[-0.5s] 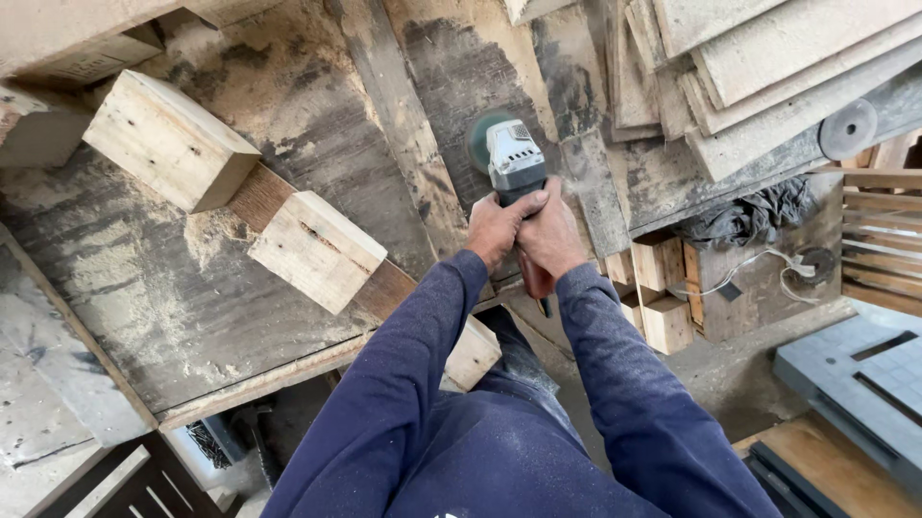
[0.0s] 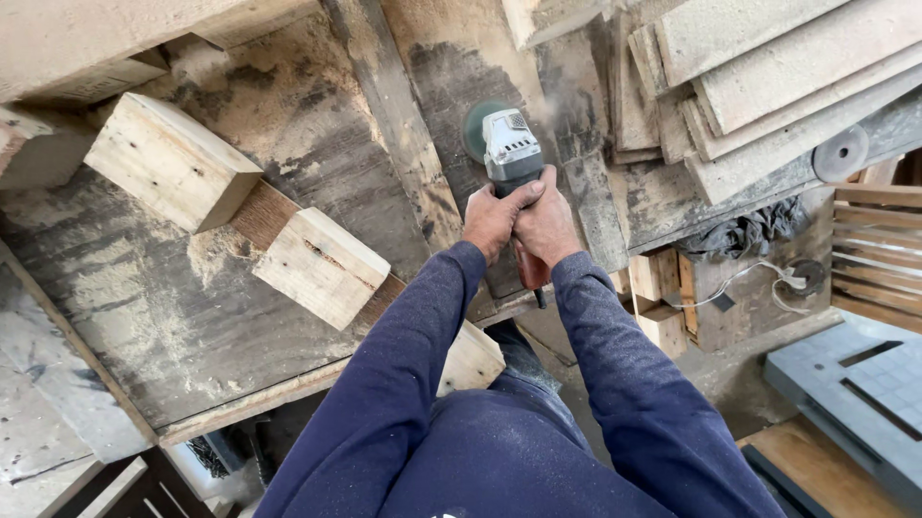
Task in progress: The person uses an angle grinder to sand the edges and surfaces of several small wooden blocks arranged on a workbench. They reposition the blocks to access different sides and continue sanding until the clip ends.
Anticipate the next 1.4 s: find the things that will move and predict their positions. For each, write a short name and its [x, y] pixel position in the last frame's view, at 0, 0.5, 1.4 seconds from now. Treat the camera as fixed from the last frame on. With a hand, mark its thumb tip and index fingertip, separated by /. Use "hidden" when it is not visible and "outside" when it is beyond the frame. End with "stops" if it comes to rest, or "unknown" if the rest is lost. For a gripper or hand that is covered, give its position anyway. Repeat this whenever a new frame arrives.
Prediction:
angle grinder with green disc: [511, 155] [509, 146] [512, 133]
left hand: [537, 188]/[525, 188] [533, 184]/[524, 185] [530, 174]/[503, 186]
right hand: [508, 203]/[534, 181] [511, 200]/[533, 180] [518, 178]/[540, 156]

